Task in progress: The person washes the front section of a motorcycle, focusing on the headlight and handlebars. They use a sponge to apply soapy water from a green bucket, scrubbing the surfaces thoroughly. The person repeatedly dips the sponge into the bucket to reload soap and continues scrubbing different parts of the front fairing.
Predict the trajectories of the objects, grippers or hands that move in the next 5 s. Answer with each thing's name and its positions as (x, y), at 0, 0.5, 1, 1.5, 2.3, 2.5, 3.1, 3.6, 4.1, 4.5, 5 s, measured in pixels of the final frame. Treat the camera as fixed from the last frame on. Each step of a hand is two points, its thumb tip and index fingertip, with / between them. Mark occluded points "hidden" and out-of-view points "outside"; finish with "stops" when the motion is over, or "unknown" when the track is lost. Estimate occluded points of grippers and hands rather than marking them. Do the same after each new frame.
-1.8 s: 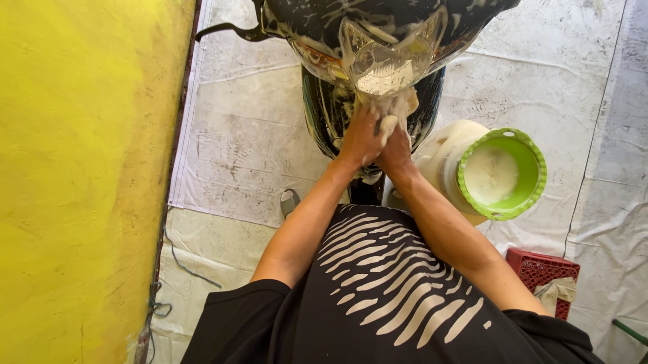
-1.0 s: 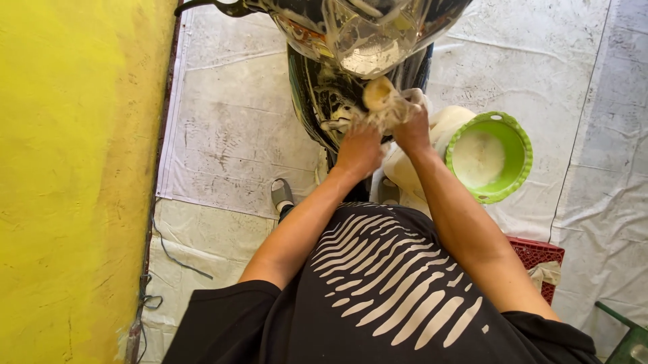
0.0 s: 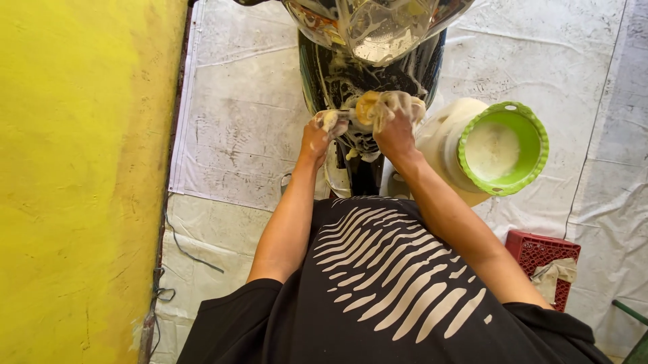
large soapy yellow sponge: (379, 107) (372, 105) (440, 97) (351, 110) (384, 103) (364, 104) (390, 118) (340, 112) (366, 141) (390, 127) (358, 130)
small foamy pale sponge: (330, 120) (334, 111) (328, 117) (323, 111) (337, 107) (330, 108) (326, 126) (312, 127) (322, 121) (329, 114) (331, 113)
left hand: (335, 114)/(337, 110) (345, 113)/(336, 103) (340, 110)/(333, 105) (328, 101)/(334, 112) (342, 103)/(343, 97) (333, 105)/(337, 102) (329, 120)/(330, 117) (319, 125)/(320, 120) (329, 119)/(328, 110) (333, 107)/(328, 103) (338, 108)/(336, 102)
right hand: (378, 109)/(374, 112) (372, 104)/(378, 110) (434, 106)/(435, 99) (343, 112)/(345, 101) (374, 102)/(373, 105) (357, 109)/(356, 110) (388, 120)/(390, 116) (340, 124)/(343, 118) (382, 137)/(381, 138) (398, 120)/(408, 118) (373, 132)/(380, 130)

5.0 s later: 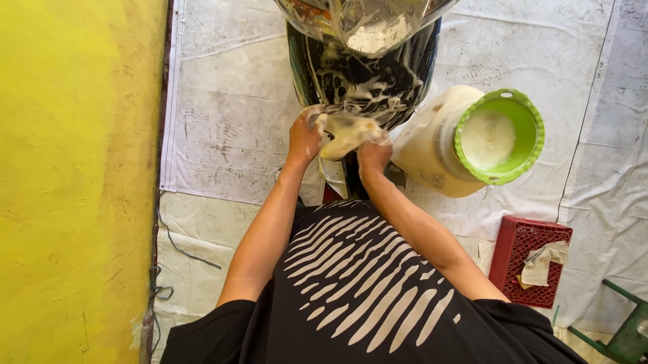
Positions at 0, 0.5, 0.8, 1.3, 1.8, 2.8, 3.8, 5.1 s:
large soapy yellow sponge: (347, 133) (407, 73) (415, 51) (413, 60) (411, 67) (415, 41) (420, 87) (353, 112)
small foamy pale sponge: (318, 120) (316, 69) (316, 64) hidden hidden hidden hidden (220, 191)
left hand: (326, 115)/(323, 108) (345, 88)/(325, 52) (364, 66)/(339, 65) (351, 82)/(335, 67) (362, 76)/(343, 68) (365, 68)/(345, 59) (363, 65)/(333, 59) (222, 183)/(217, 176)
right hand: (363, 136)/(370, 133) (404, 85)/(395, 86) (390, 55)/(382, 61) (406, 35)/(405, 38) (402, 72)/(403, 68) (432, 0)/(414, 7) (414, 84)/(413, 81) (377, 103)/(375, 112)

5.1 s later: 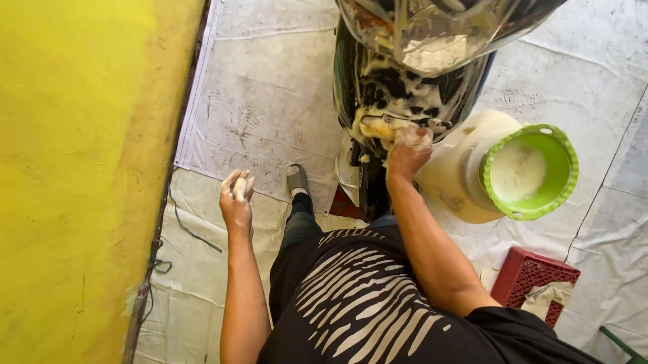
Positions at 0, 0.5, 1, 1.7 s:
large soapy yellow sponge: (387, 129) (353, 115) (322, 32) (354, 158)
small foamy pale sponge: (241, 187) (319, 142) (263, 164) (271, 166)
left hand: (245, 180)/(240, 172) (322, 135)/(322, 125) (257, 157)/(266, 146) (268, 157)/(268, 150)
right hand: (414, 125)/(410, 133) (340, 122)/(339, 110) (357, 39)/(335, 27) (359, 160)/(354, 150)

